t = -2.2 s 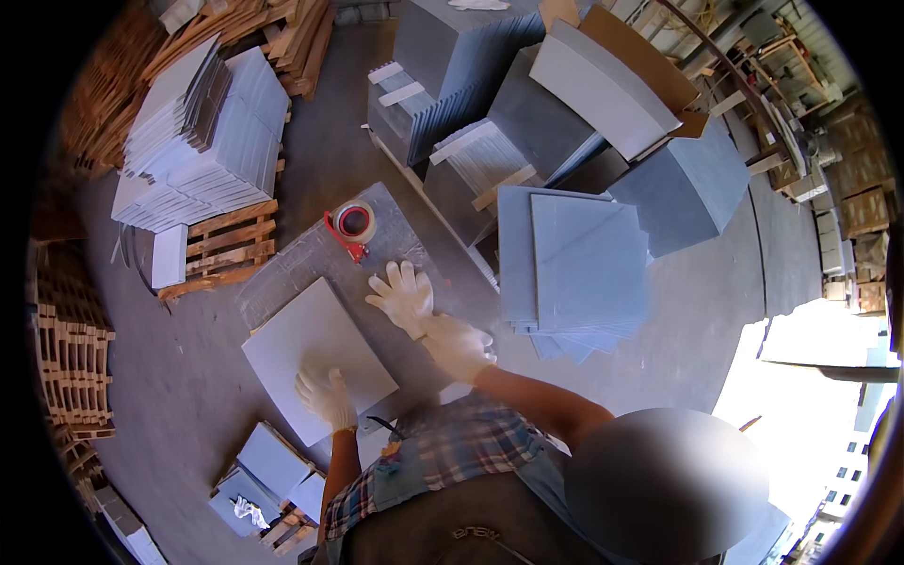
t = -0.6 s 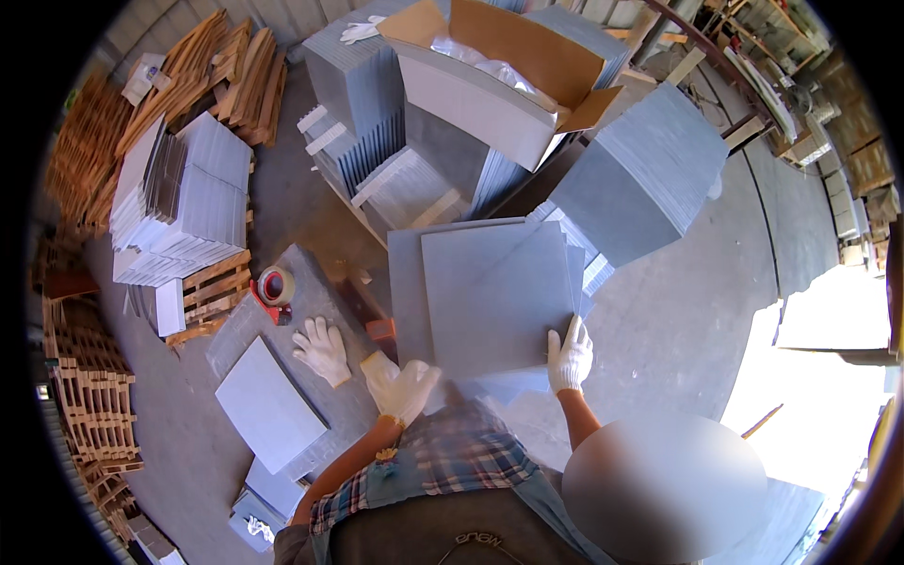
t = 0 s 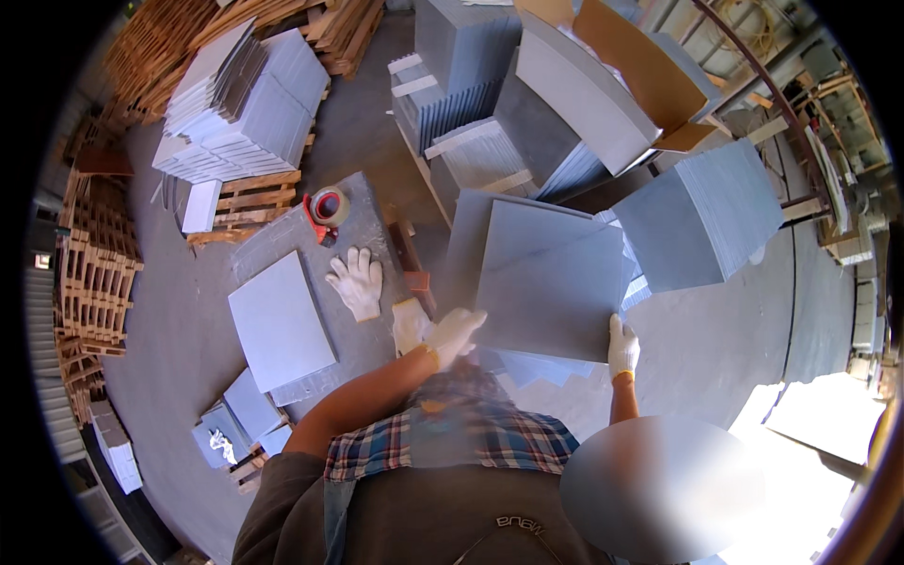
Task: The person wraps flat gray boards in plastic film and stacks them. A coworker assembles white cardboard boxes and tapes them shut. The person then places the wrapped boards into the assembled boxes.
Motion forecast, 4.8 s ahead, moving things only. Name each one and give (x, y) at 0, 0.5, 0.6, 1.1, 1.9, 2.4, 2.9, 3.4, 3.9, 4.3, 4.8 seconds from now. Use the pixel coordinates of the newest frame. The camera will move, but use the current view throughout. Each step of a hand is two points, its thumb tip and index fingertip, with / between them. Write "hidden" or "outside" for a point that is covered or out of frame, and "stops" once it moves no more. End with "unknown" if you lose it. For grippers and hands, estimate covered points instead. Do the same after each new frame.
flat gray square board: (551, 280) (532, 293) (517, 299) (343, 328) (286, 328) (280, 322) (291, 322) (280, 325) stops
white knit work glove: (410, 325) (410, 325) (410, 325) (410, 325) (410, 325) (410, 325) (410, 325) (410, 325) (414, 327) (380, 305) (361, 257)
left hand: (482, 313)/(477, 323) (467, 283)/(467, 299) (451, 303)/(451, 312) (300, 359)/(314, 369) (252, 357)/(264, 365) (252, 353)/(263, 364) (244, 341)/(241, 350) (355, 356)/(348, 357) (424, 358)/(402, 349) (394, 332)/(387, 332) (365, 277)/(350, 275)
right hand: (615, 316)/(613, 330) (606, 330)/(599, 338) (597, 341)/(594, 348) (417, 341)/(430, 346) (329, 335)/(353, 338) (325, 348)/(345, 345) (368, 376)/(382, 374) (407, 371)/(408, 366) (502, 388)/(509, 391) (524, 388)/(524, 395) (546, 387)/(546, 392)

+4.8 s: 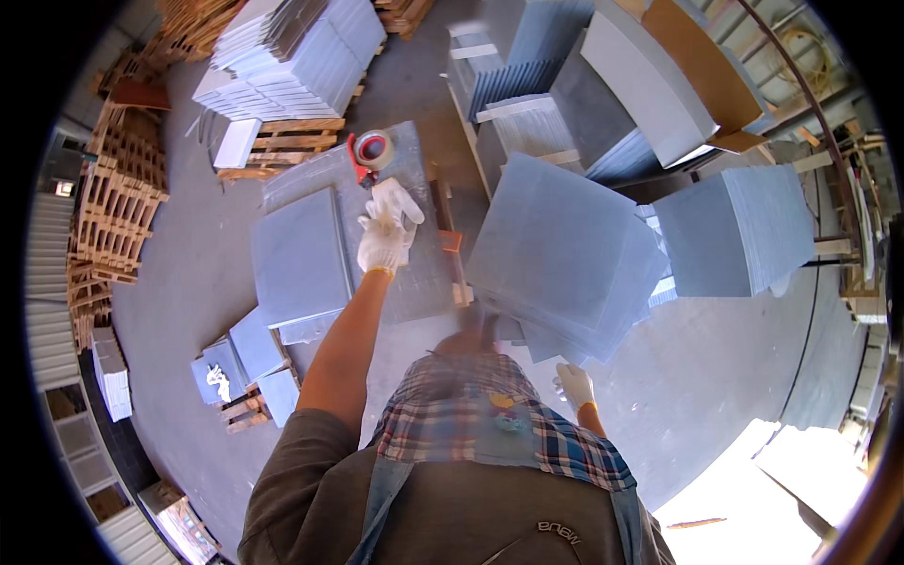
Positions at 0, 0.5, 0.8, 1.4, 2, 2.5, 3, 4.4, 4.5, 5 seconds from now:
open white cardboard box: (671, 78) (671, 78) (671, 78) (663, 75) (469, 219) (383, 411) (405, 393) (404, 357) stops
left hand: (398, 222)/(382, 219) (439, 288)/(428, 273) (434, 304)/(425, 288) (440, 360)/(431, 355) (442, 393)/(439, 386) (403, 460)/(407, 452) (405, 404)/(410, 397) (394, 386)/(397, 379) (389, 386)/(393, 378) (377, 380)/(381, 374)
right hand: (559, 367)/(556, 374) (622, 310)/(615, 311) (710, 183)/(727, 172) (695, 91)/(704, 83) (622, 208)/(628, 197) (403, 433)/(414, 415) (426, 430)/(430, 425) (437, 337)/(444, 325) (441, 337)/(449, 332) (437, 338)/(440, 334)

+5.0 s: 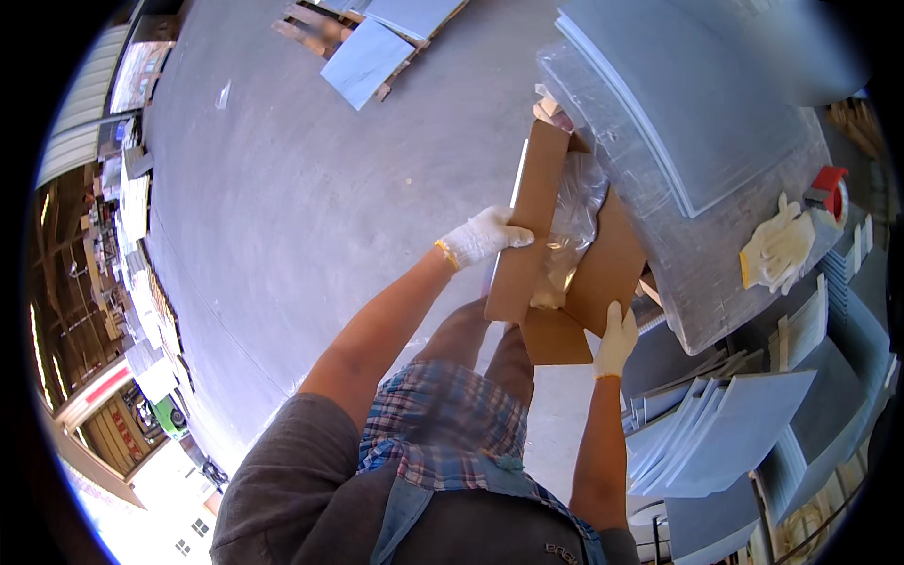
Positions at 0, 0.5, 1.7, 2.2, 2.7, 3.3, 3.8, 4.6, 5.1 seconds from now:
open white cardboard box: (568, 243) (582, 255) (592, 246) (588, 245) (595, 243) (593, 245) (589, 239) (590, 232) (577, 221)
clear plastic film: (572, 226) (572, 226) (572, 226) (572, 226) (621, 220) (608, 214) (610, 193) stops
left hand: (527, 239)/(531, 231) (555, 268)/(564, 264) (570, 241)/(571, 242) (560, 242)/(564, 242) (515, 240)/(532, 243) (549, 213)/(565, 229) (560, 197)/(575, 212) (568, 231)/(556, 193) (568, 199)/(557, 149)
right hand: (617, 304)/(615, 296) (646, 311)/(648, 305) (653, 308)/(652, 307) (655, 310)/(657, 310) (592, 232)/(616, 215) (581, 231)/(586, 225) (589, 214)/(604, 205) (616, 294)/(649, 290) (616, 287)/(648, 286)

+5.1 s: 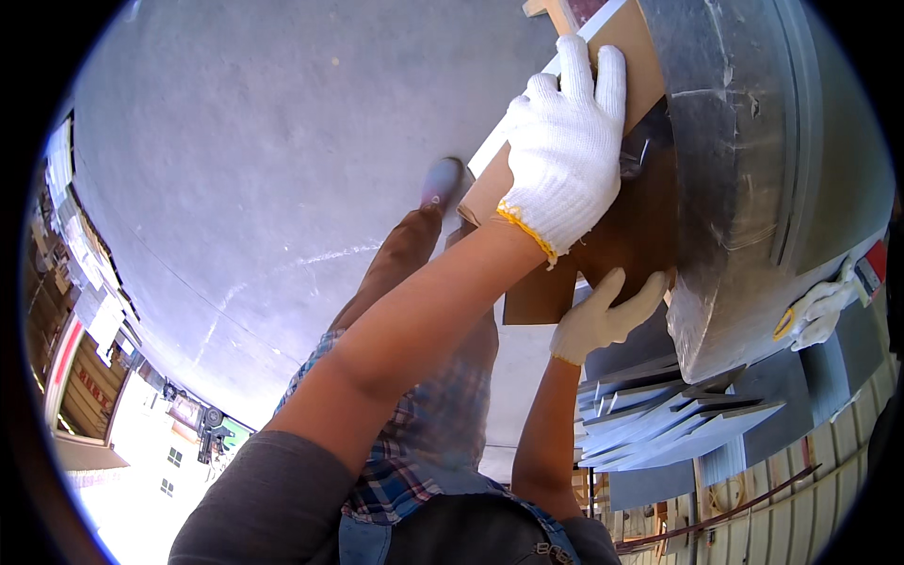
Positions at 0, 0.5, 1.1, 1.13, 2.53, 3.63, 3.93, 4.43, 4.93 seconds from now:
open white cardboard box: (593, 177) (587, 168) (572, 165) (571, 164) (610, 219) (598, 243) stops
clear plastic film: (643, 144) (643, 144) (643, 144) (643, 144) (643, 144) (630, 174) (618, 175) (602, 228) (620, 253)
left hand: (589, 142)/(598, 63) (594, 151)/(593, 70) (575, 134)/(581, 52) (574, 133)/(581, 52) (611, 166)/(602, 108) (468, 529)/(485, 516) (520, 505)/(520, 499) (531, 287)/(521, 244) (579, 282)/(584, 270)
right hand: (620, 273)/(656, 275) (623, 248)/(668, 261) (673, 236)/(661, 214) (674, 238)/(660, 214) (612, 312)/(642, 294) (595, 181)/(615, 167) (593, 193)/(615, 168) (623, 228)/(620, 213) (640, 307)/(659, 280)

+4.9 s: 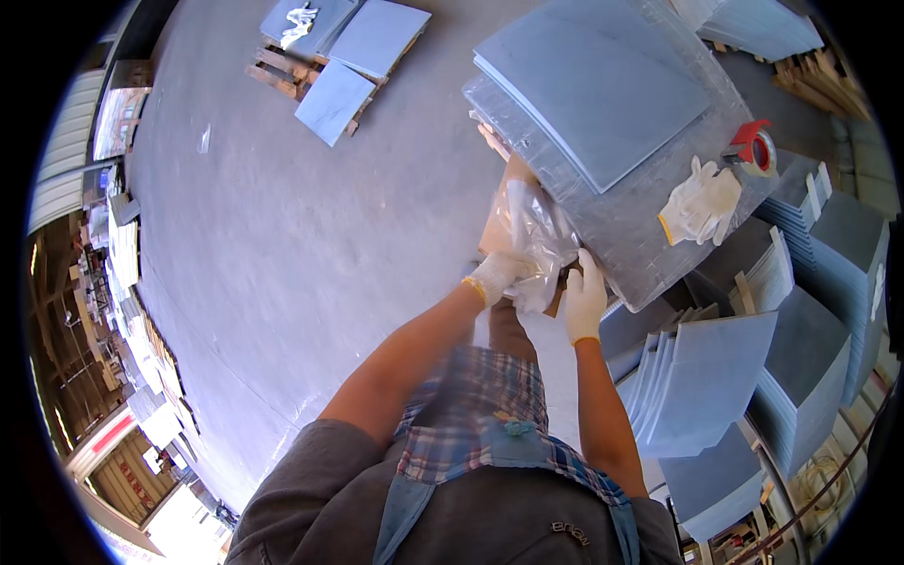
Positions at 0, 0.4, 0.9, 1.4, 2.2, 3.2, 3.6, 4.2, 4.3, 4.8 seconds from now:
clear plastic film: (534, 240) (538, 233) (559, 255) (546, 219) (541, 235) (531, 101) (547, 73) (591, 39) (598, 34) (612, 45)
left hand: (530, 272)/(535, 269) (546, 266)/(547, 262) (536, 247)/(529, 240) (587, 274)/(587, 267) (575, 258)/(576, 242) (571, 149)/(578, 138) (610, 87)/(618, 99) (633, 61)/(634, 70) (633, 62)/(636, 69) (617, 69)/(619, 78)
right hand: (569, 271)/(578, 254) (551, 275)/(557, 269) (628, 298)/(621, 291) (594, 296)/(600, 289) (580, 282)/(575, 282) (536, 229)/(575, 209) (589, 149)/(594, 140) (642, 103)/(664, 124) (628, 91)/(655, 111) (629, 126)/(630, 124)

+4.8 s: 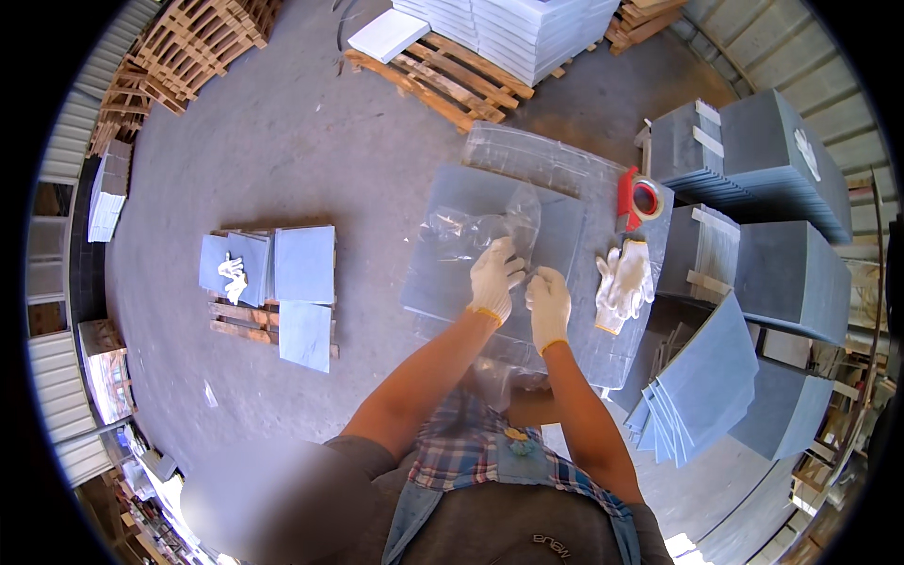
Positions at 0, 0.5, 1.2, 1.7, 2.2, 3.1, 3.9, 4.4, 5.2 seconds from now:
clear plastic film: (487, 233) (482, 254) (476, 246) (480, 235) (488, 241) (497, 248) (491, 250) (498, 243) (498, 243)
left hand: (502, 244)/(507, 240) (521, 249)/(522, 223) (541, 250)/(515, 211) (543, 259)/(546, 248) (554, 284)/(559, 254) (530, 295)/(541, 277) (530, 320)/(573, 267) (535, 315)/(572, 261) (531, 313)/(568, 259)
right hand: (536, 281)/(537, 272) (542, 310)/(539, 304) (541, 332)/(547, 324) (486, 293)/(486, 272) (564, 249)/(563, 231) (579, 221)/(588, 205) (595, 261)/(618, 241) (675, 433)/(684, 428) (668, 344)/(703, 349)

